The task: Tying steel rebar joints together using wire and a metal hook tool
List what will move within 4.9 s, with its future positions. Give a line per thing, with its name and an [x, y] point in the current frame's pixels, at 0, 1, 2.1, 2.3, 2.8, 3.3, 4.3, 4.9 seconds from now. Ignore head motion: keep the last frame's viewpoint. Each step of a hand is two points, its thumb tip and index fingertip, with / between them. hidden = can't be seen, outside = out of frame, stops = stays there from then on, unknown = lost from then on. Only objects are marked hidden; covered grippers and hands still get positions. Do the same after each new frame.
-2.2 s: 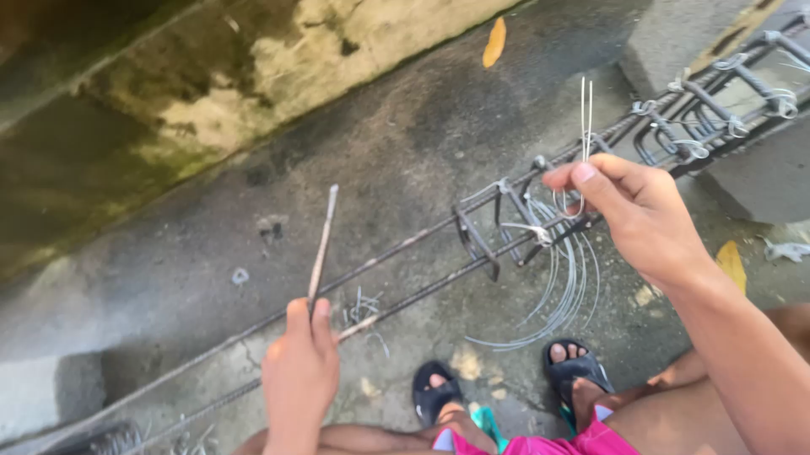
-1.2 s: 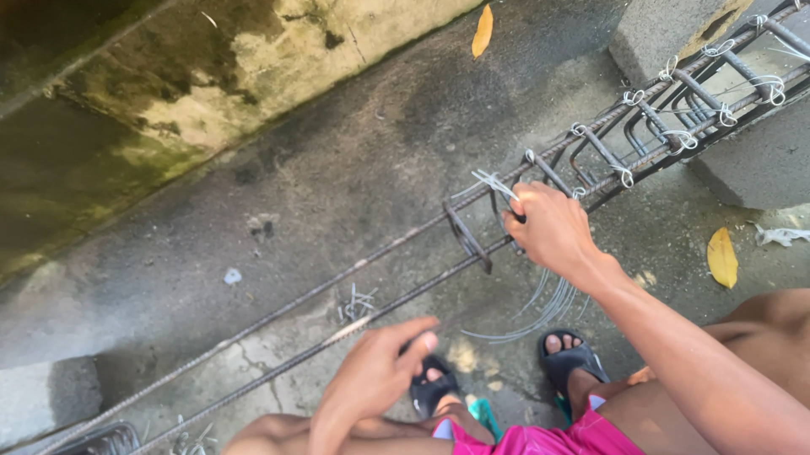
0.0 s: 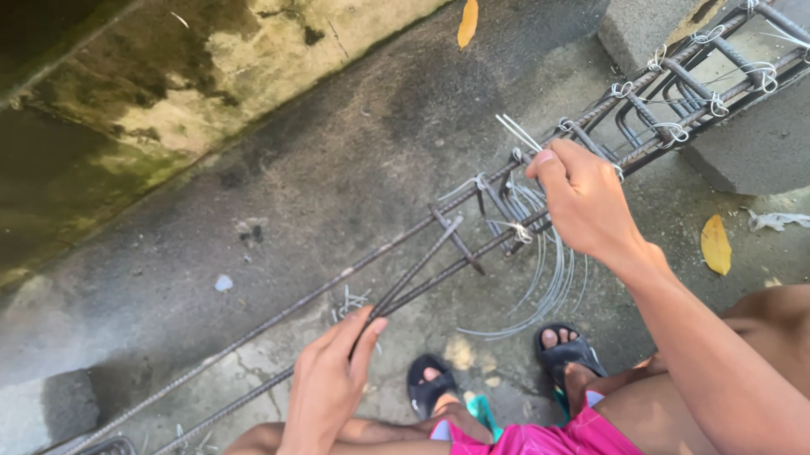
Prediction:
rebar hook tool: [394, 291] [437, 328] [469, 270] [446, 291] [344, 263] [366, 275] [383, 302] [389, 298]
folded piece of tie wire: [532, 144] [529, 155] [521, 161] [529, 164] [483, 241] [481, 235] [475, 266] [481, 255]
left hand: [376, 334]/[369, 312] [414, 383]/[411, 349] [447, 292]/[437, 306] [433, 316]/[435, 295] [336, 313]/[341, 298] [356, 316]/[360, 301] [368, 337]/[367, 316] [372, 335]/[369, 312]
right hand: [548, 162]/[538, 181] [527, 175]/[514, 172] [518, 182]/[506, 171] [528, 181]/[516, 184] [485, 254]/[485, 263] [482, 244]/[484, 248] [486, 284]/[471, 268] [486, 266]/[482, 255]

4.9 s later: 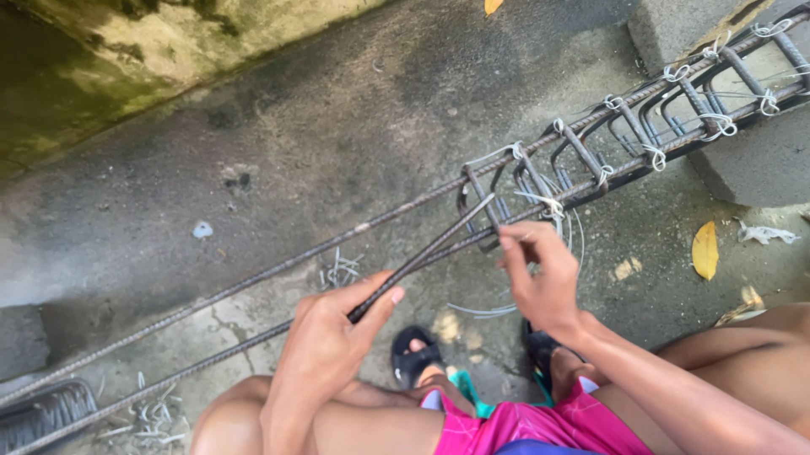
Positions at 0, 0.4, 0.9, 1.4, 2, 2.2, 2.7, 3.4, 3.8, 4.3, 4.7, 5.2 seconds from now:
rebar hook tool: [409, 267] [409, 266] [409, 265] [428, 275] [526, 199] [528, 196] [522, 177] [504, 216] [466, 178] [440, 189] [422, 194] [469, 211]
folded piece of tie wire: [502, 233] [514, 220] [488, 258] [486, 258] [486, 272] [485, 270] [490, 261] [516, 230] [537, 208] [531, 197] [499, 189] [481, 255]
left hand: [390, 304]/[386, 281] [390, 304]/[386, 280] [390, 301]/[385, 280] [392, 325]/[407, 281] [505, 239]/[503, 219] [508, 236]/[499, 219] [505, 207]/[492, 210] [495, 288]/[494, 278] [473, 247]/[469, 246] [456, 250]/[459, 233] [449, 249]/[452, 245] [478, 280]/[478, 269]
right hand: [505, 244]/[504, 232] [522, 218]/[523, 216] [495, 274]/[485, 263] [483, 275]/[480, 266] [497, 279]/[478, 274] [500, 277]/[482, 275] [501, 289]/[478, 284] [529, 205]/[519, 198] [561, 200]/[565, 191] [568, 181]/[569, 177] [537, 203]/[563, 201] [514, 261]/[488, 243]

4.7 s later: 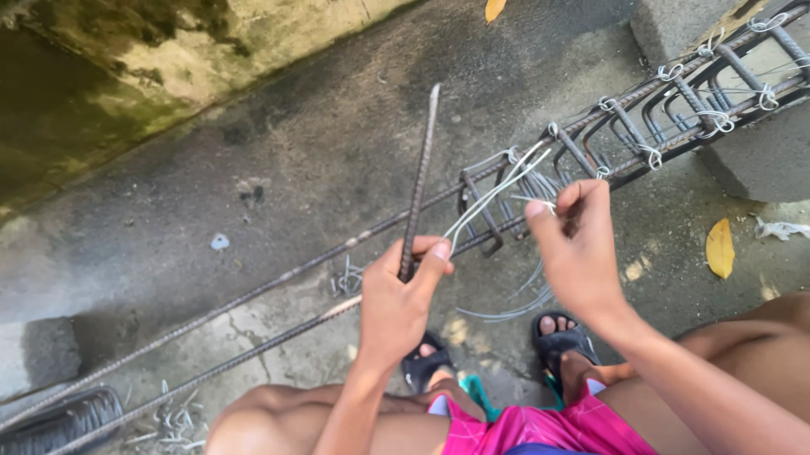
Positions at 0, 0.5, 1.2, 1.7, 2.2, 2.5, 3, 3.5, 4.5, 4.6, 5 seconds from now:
rebar hook tool: [416, 200] [461, 216] [517, 275] [481, 213] [426, 208] [445, 212] [491, 243] [471, 226] [450, 302] [444, 297] [422, 269]
folded piece of tie wire: [491, 193] [475, 258] [486, 321] [486, 265] [513, 261] [537, 245] [525, 265] [524, 253] [571, 173] [554, 194] [576, 182]
left hand: [443, 252]/[446, 248] [470, 283]/[472, 271] [467, 336]/[480, 349] [467, 290]/[491, 294] [451, 263]/[461, 268] [463, 270]/[470, 273] [510, 301]/[514, 306] [495, 303]/[495, 311] [434, 322]/[433, 334] [428, 326]/[433, 328] [411, 293]/[410, 286]
right hand: [531, 206]/[558, 204] [509, 264]/[482, 246] [523, 319]/[487, 319] [515, 264]/[487, 254] [517, 220]/[516, 251] [513, 217]/[549, 234] [521, 211]/[541, 225] [503, 230]/[539, 234] [570, 168]/[564, 162] [558, 190]/[545, 178] [575, 172]/[559, 171]

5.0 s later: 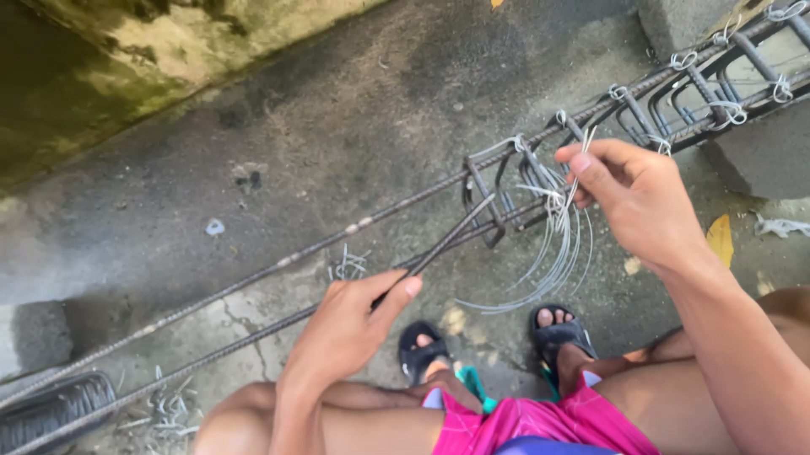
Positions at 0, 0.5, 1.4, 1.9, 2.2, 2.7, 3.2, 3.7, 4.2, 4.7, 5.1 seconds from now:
rebar hook tool: [420, 264] [420, 250] [401, 246] [410, 258] [407, 260] [404, 267] [412, 263] [436, 263] [430, 274] [431, 282] [428, 289]
folded piece of tie wire: [577, 174] [503, 225] [511, 212] [498, 231] [492, 241] [500, 218] [497, 218] [487, 231] [510, 215] [487, 236] [507, 217]
left hand: [410, 290]/[408, 282] [407, 295]/[410, 284] [386, 288]/[388, 255] [379, 310]/[388, 266] [371, 314]/[378, 272] [371, 319]/[384, 277] [381, 307]/[397, 268] [390, 339]/[402, 256] [394, 329]/[412, 269] [387, 346]/[408, 273] [381, 368]/[405, 283]
right hand: [577, 165]/[560, 163] [505, 213]/[497, 205] [520, 186]/[527, 188] [490, 253]/[509, 221] [484, 250]/[490, 216] [499, 229]/[504, 211] [495, 236]/[507, 204] [486, 244]/[486, 215] [516, 207]/[498, 208] [492, 248]/[481, 225] [511, 223]/[490, 215]

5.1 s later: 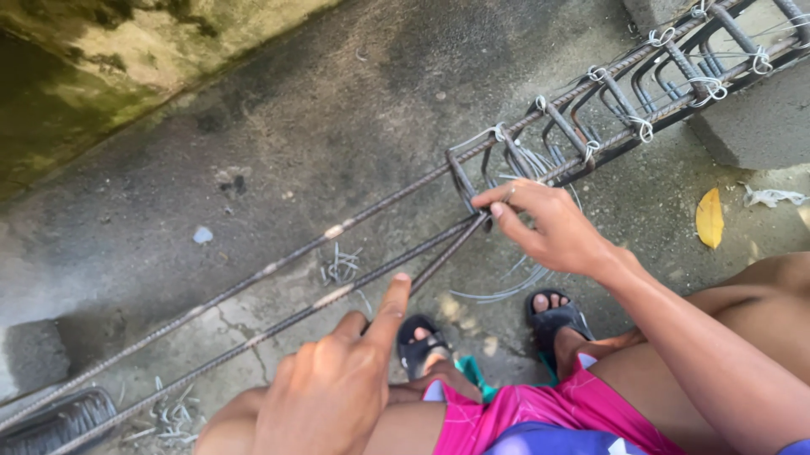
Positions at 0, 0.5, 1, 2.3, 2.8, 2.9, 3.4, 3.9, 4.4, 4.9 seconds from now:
rebar hook tool: [418, 282] [429, 277] [420, 285] [372, 190] [354, 202] [359, 203] [384, 196] [331, 190] [347, 199] [341, 233]
folded piece of tie wire: [496, 206] [466, 225] [497, 202] [477, 212] [486, 222] [488, 217] [490, 208] [482, 208] [483, 217] [484, 223]
left hand: [373, 362]/[395, 276] [399, 343]/[405, 265] [382, 365]/[396, 278] [354, 199]/[336, 164] [282, 193]/[267, 175] [291, 208]/[290, 179] [392, 261]/[356, 201] [296, 158]/[268, 164] [334, 173]/[294, 168] [251, 154]/[263, 157]
right hand: [500, 212]/[479, 204] [485, 235]/[461, 219] [503, 211]/[477, 202] [486, 215]/[469, 212] [484, 234]/[463, 218] [484, 230]/[461, 216] [487, 211]/[471, 211] [481, 225]/[466, 213] [488, 229]/[470, 214] [491, 236]/[467, 210]

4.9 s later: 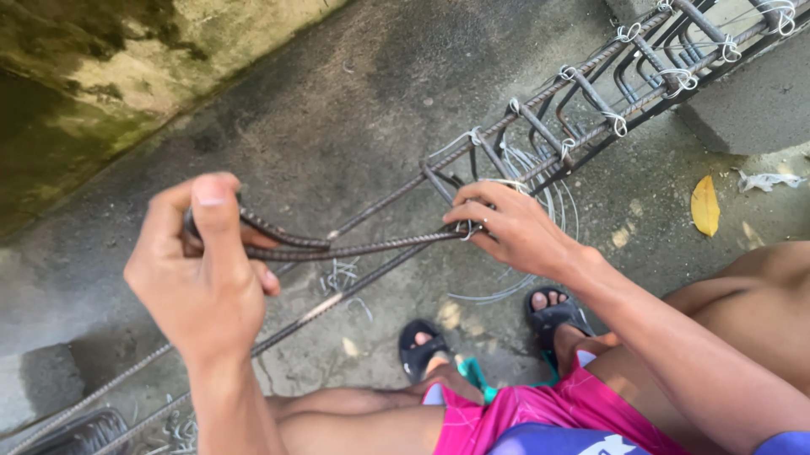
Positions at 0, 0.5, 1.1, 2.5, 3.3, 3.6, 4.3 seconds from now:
rebar hook tool: [316, 254] [335, 291] [326, 263] [446, 361] [421, 320] [425, 316] [457, 333]
folded piece of tie wire: [470, 229] [469, 232] [467, 229] [471, 221] [488, 232] [489, 226] [477, 227]
left hand: [217, 185]/[235, 184] [224, 267]/[269, 282] [212, 208]/[258, 236] [402, 453]/[399, 412] [429, 370]/[415, 333] [421, 385]/[413, 341] [500, 439]/[500, 440]
right hand: [477, 241]/[451, 217] [498, 225]/[432, 200] [483, 242]/[439, 193] [480, 241]/[435, 190] [484, 245]/[440, 193] stops

